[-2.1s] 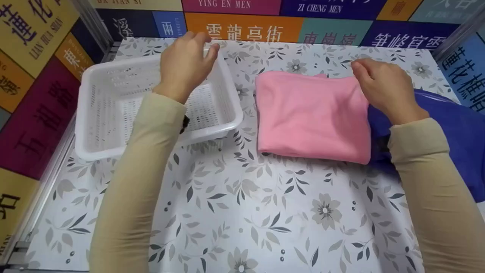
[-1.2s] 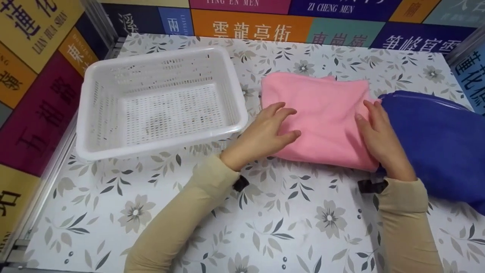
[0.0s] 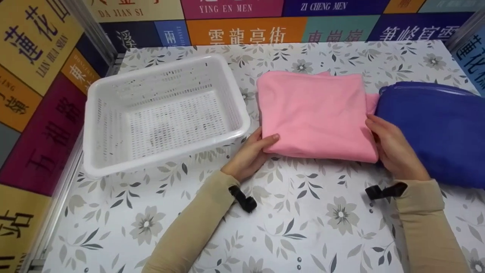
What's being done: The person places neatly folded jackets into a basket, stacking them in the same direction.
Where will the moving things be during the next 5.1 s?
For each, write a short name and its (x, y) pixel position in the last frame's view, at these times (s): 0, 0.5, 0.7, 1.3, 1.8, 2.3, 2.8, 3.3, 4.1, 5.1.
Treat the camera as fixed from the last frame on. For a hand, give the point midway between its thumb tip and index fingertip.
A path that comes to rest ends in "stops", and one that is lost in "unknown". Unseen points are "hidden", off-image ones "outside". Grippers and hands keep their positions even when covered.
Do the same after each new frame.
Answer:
folded pink jacket: (317, 116) (313, 115) (314, 115) (316, 113) (312, 114) (312, 115) (316, 115) (322, 111) (326, 100) (311, 74)
left hand: (282, 125) (285, 125) (283, 124) (280, 118) (280, 120) (280, 121) (275, 119) (277, 118) (272, 110) (255, 92)
right hand: (371, 113) (367, 121) (370, 117) (366, 121) (354, 127) (353, 127) (361, 128) (367, 127) (378, 119) (370, 89)

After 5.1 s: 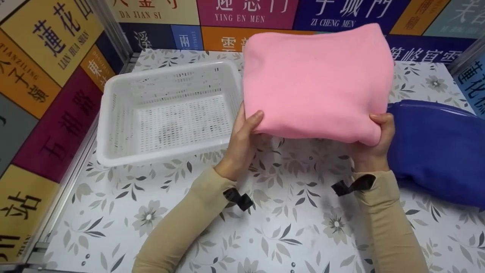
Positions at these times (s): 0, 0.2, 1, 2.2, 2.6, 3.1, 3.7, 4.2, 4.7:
folded pink jacket: (317, 86) (310, 79) (286, 67) (249, 66) (235, 63) (222, 65) (205, 76) (195, 85) (192, 88)
left hand: (263, 98) (256, 93) (231, 79) (193, 68) (176, 64) (165, 66) (157, 78) (151, 85) (151, 88)
right hand: (371, 104) (366, 98) (345, 88) (309, 95) (296, 89) (282, 84) (265, 86) (250, 92) (246, 94)

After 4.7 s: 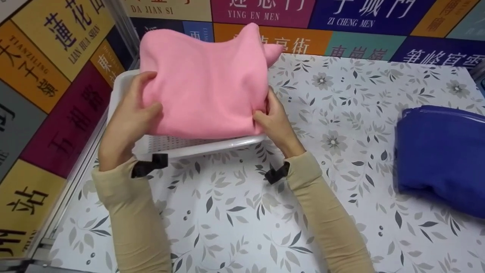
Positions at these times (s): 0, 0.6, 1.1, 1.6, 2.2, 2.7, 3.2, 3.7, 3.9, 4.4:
folded pink jacket: (204, 86) (201, 89) (198, 97) (199, 106) stops
left hand: (163, 86) (163, 90) (165, 95) (168, 102) (170, 104) (166, 112) (167, 122) (189, 114) (186, 118) (181, 130)
right hand: (259, 94) (254, 96) (251, 99) (248, 99) (246, 101) (247, 103) (247, 107) (242, 101) (240, 107) (244, 116)

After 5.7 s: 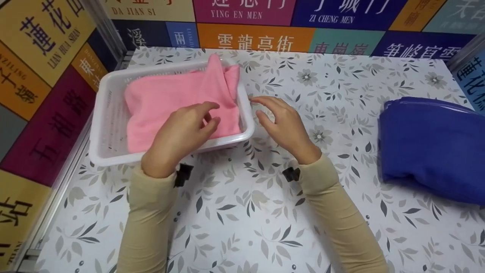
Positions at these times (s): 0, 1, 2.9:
left hand: (224, 110) (320, 138) (354, 135)
right hand: (259, 101) (356, 109) outside

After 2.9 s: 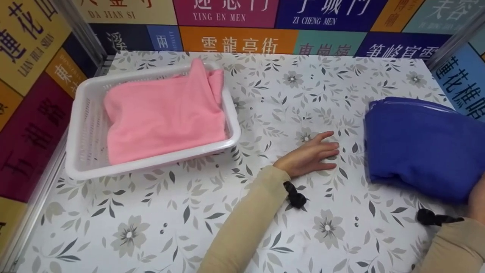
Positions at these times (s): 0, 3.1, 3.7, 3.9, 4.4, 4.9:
folded dark blue jacket: (426, 148) (378, 131) (357, 125) (353, 122) (339, 116) (333, 118)
left hand: (340, 137) (330, 120) (316, 120) (311, 115) (300, 112) (294, 118)

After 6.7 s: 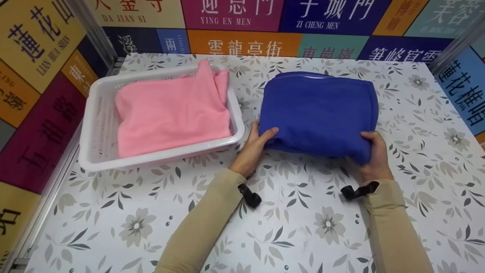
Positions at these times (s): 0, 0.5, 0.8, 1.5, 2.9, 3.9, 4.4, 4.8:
folded dark blue jacket: (318, 116) (324, 111) (327, 107) (326, 89) (248, 59) (188, 76) (166, 82) (168, 99)
left hand: (277, 119) (278, 115) (279, 113) (269, 98) (189, 70) (133, 80) (106, 80) (121, 90)
right hand: (362, 124) (367, 122) (373, 118) (380, 96) (304, 63) (241, 71) (223, 78) (216, 86)

